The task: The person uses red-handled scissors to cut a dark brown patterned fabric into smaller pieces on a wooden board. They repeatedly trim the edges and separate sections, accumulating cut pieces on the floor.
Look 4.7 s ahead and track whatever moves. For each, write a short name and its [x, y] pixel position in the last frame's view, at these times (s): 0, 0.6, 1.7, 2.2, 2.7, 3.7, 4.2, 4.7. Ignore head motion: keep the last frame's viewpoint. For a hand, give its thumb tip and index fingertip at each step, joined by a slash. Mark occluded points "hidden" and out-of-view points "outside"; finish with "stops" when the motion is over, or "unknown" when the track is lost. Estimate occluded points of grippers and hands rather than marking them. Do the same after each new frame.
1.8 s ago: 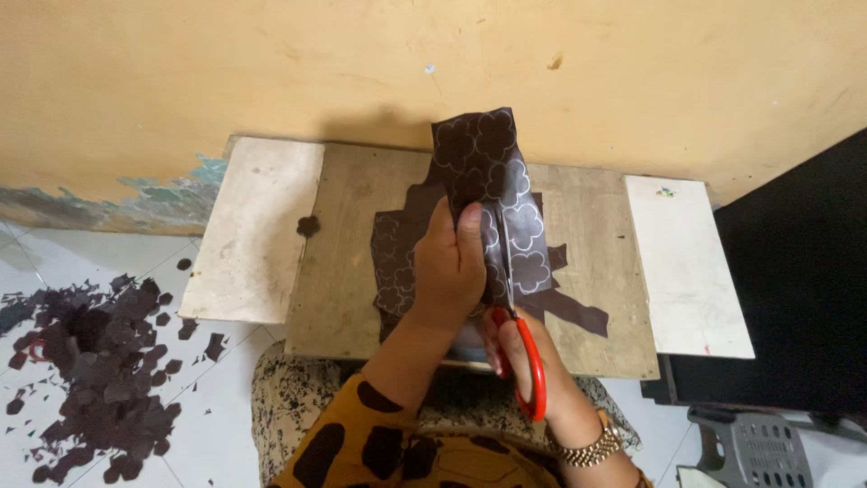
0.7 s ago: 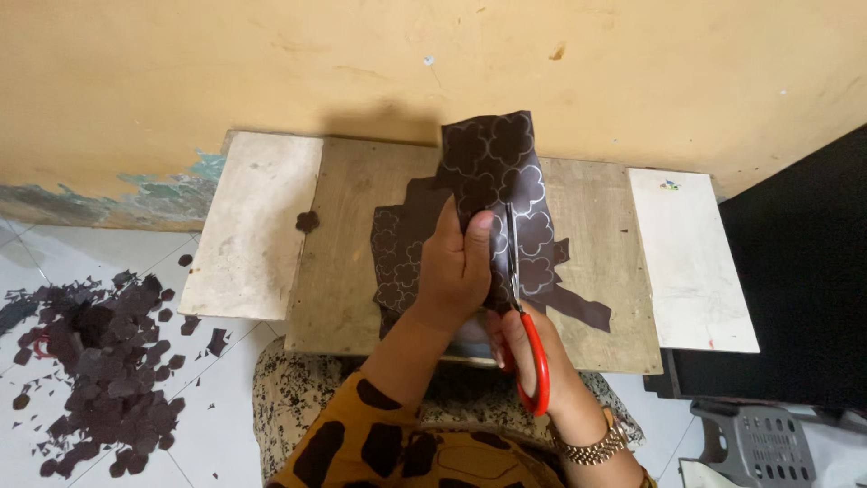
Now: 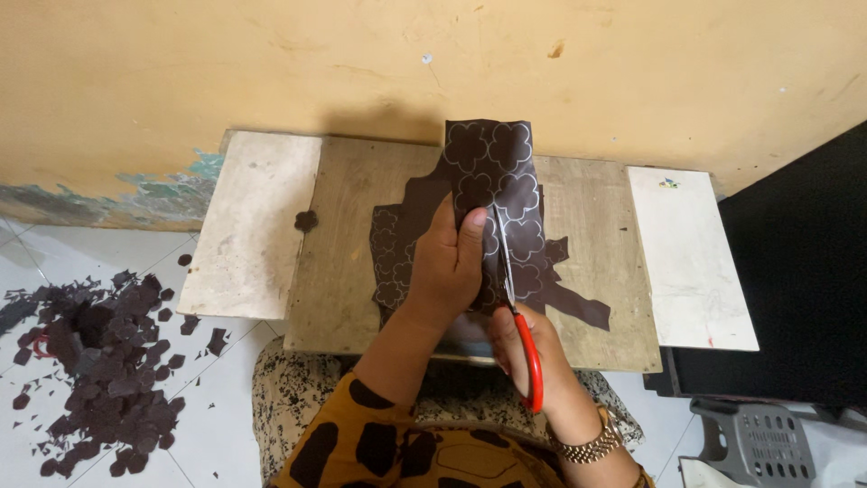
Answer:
red-handled scissors: [512, 306] [519, 302] [525, 294] [516, 298] [517, 300] [515, 300] [520, 296] [520, 294]
long brown flower-patterned fabric piece: [496, 213] [509, 218] [518, 223] [503, 238] [501, 240] [498, 243] [507, 253] [506, 253]
left hand: [479, 212]/[471, 183] [491, 222]/[488, 191] [501, 223]/[505, 209] [484, 215]/[473, 242] [482, 215]/[475, 239] [481, 217]/[475, 246] [493, 226]/[480, 250] [493, 222]/[480, 249]
right hand: [503, 313]/[488, 335] [514, 304]/[497, 334] [518, 290]/[496, 323] [505, 302]/[490, 326] [509, 302]/[498, 332] [505, 303]/[497, 334] [514, 299]/[498, 326] [511, 294]/[499, 326]

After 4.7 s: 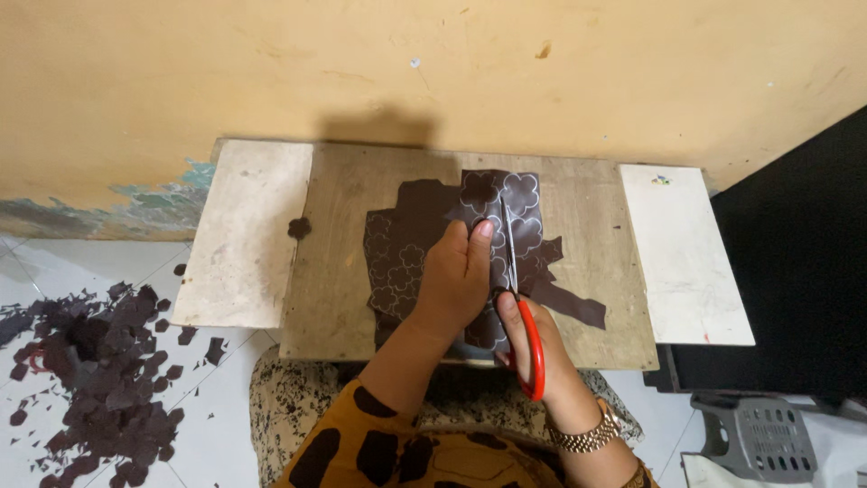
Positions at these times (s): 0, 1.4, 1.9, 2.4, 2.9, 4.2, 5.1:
long brown flower-patterned fabric piece: [500, 255] [492, 274] [501, 278] [496, 277] [501, 278] [509, 305] [514, 307]
left hand: [486, 225]/[474, 252] [485, 223]/[496, 234] [489, 227]/[490, 236] [482, 224]/[491, 228] [486, 224]/[496, 230] [501, 233]/[499, 246] [498, 234]/[497, 239]
right hand: [507, 296]/[497, 328] [499, 322]/[494, 337] [510, 318]/[495, 324] [505, 316]/[503, 335] [509, 314]/[494, 325] [510, 320]/[496, 314] [511, 310]/[491, 318]

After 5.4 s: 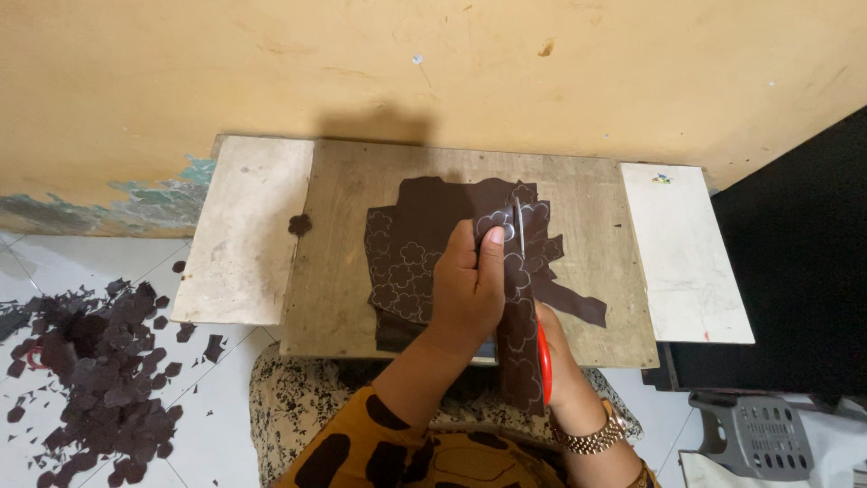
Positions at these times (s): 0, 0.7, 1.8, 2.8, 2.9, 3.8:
red-handled scissors: [530, 298] [526, 294] [506, 285] [538, 280] [560, 279] [608, 280]
long brown flower-patterned fabric piece: [516, 302] [515, 304] [486, 296] [498, 300] [518, 295] [566, 290]
brown flower-patterned fabric strip: hidden hidden [516, 225] [516, 225] [516, 225] [512, 302]
left hand: [496, 231]/[498, 238] [494, 230]/[501, 231] [478, 225]/[477, 233] [500, 276]/[498, 268] [495, 266]/[485, 254] [520, 259]/[506, 240]
right hand: [506, 311]/[497, 321] [505, 308]/[496, 319] [493, 291]/[474, 303] [490, 302]/[500, 302] [516, 293]/[528, 298] [567, 286]/[582, 283]

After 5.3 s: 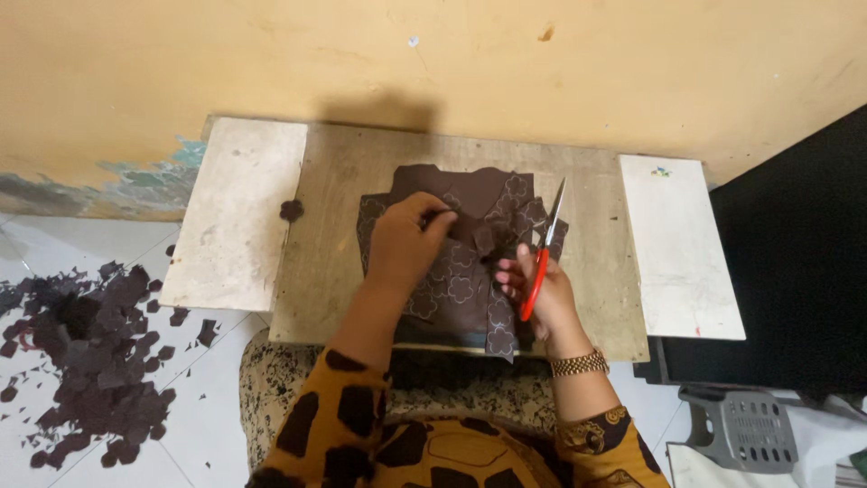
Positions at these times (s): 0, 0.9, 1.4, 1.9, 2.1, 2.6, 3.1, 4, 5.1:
red-handled scissors: [545, 249] [607, 226] [570, 257] [543, 261] [533, 265] [551, 265] [593, 250] [622, 175] [547, 220]
long brown flower-patterned fabric piece: [553, 241] [553, 267] [554, 241] [554, 241] [554, 241] [554, 241] [554, 241] hidden hidden
squarish brown flower-patterned fabric piece: [371, 237] [371, 237] [371, 237] [371, 237] [371, 237] [371, 237] [379, 233] [468, 139] [401, 85]
left hand: [452, 214]/[443, 210] [455, 276]/[416, 224] [473, 276]/[457, 254] [504, 295]/[497, 259] [454, 292]/[425, 235] [441, 246]/[428, 228] [434, 252]/[404, 231] [473, 212]/[481, 183] [443, 145]/[446, 120]
right hand: [522, 246]/[516, 257] [569, 246]/[581, 238] [548, 271]/[564, 274] [508, 268]/[546, 283] [497, 285]/[542, 285] [523, 262]/[549, 276] [556, 256]/[575, 263] [550, 170]/[582, 174] [499, 240]/[505, 235]

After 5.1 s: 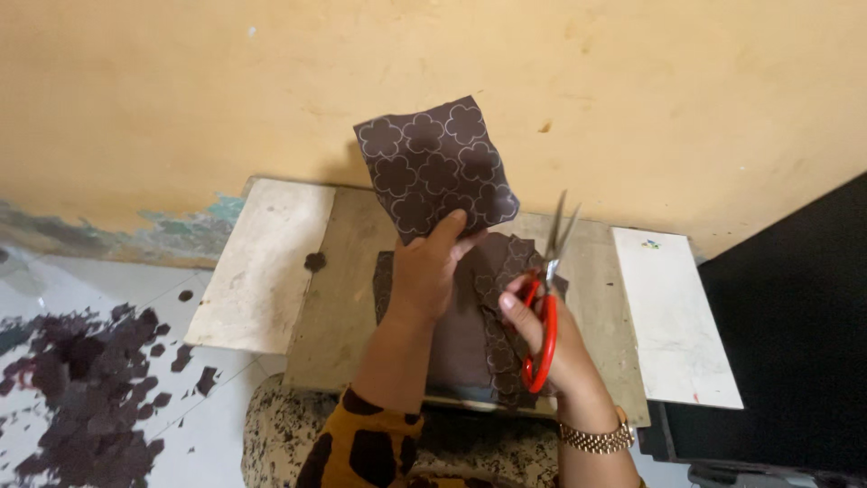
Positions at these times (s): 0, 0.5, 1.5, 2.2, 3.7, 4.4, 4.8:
red-handled scissors: [547, 282] [522, 303] [523, 305] [525, 298] [521, 309] [520, 311] [528, 319]
squarish brown flower-patterned fabric piece: [436, 169] [484, 183] [479, 186] [483, 179] [484, 199] [475, 201] [477, 206]
left hand: [456, 212]/[459, 191] [502, 237]/[502, 217] [508, 242]/[507, 224] [506, 237]/[507, 223] [503, 250]/[506, 233] [497, 251]/[500, 235] [446, 233]/[468, 224]
right hand: [503, 298]/[509, 295] [502, 321]/[487, 313] [508, 317]/[493, 318] [515, 313]/[500, 327] [513, 319]/[500, 338] [507, 318]/[499, 337] [514, 330]/[518, 352]

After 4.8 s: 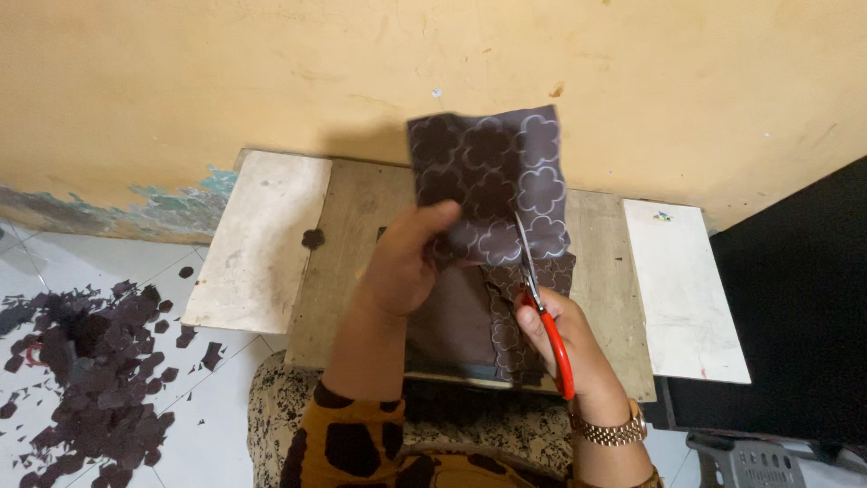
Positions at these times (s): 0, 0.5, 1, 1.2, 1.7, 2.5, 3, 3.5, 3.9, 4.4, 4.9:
squarish brown flower-patterned fabric piece: [490, 184] [505, 199] [512, 201] [507, 196] [509, 192] [505, 184] [501, 184] [497, 191] [507, 207] [501, 211] [514, 216]
left hand: [450, 209]/[474, 199] [507, 253]/[509, 226] [513, 254]/[514, 231] [513, 252]/[514, 229] [520, 247]/[524, 222] [524, 238]/[524, 211] [514, 239]/[514, 213] [505, 238]/[508, 217] [510, 250]/[509, 230] [501, 250]/[501, 224] [508, 247]/[509, 237]
right hand: [520, 308]/[524, 329] [529, 323]/[519, 330] [536, 319]/[511, 328] [533, 315]/[511, 325] [536, 310]/[516, 319] [526, 296]/[514, 315] [522, 297]/[515, 319] [513, 302]/[513, 324] [520, 307]/[512, 325] [515, 306]/[516, 331] [522, 303]/[518, 328]

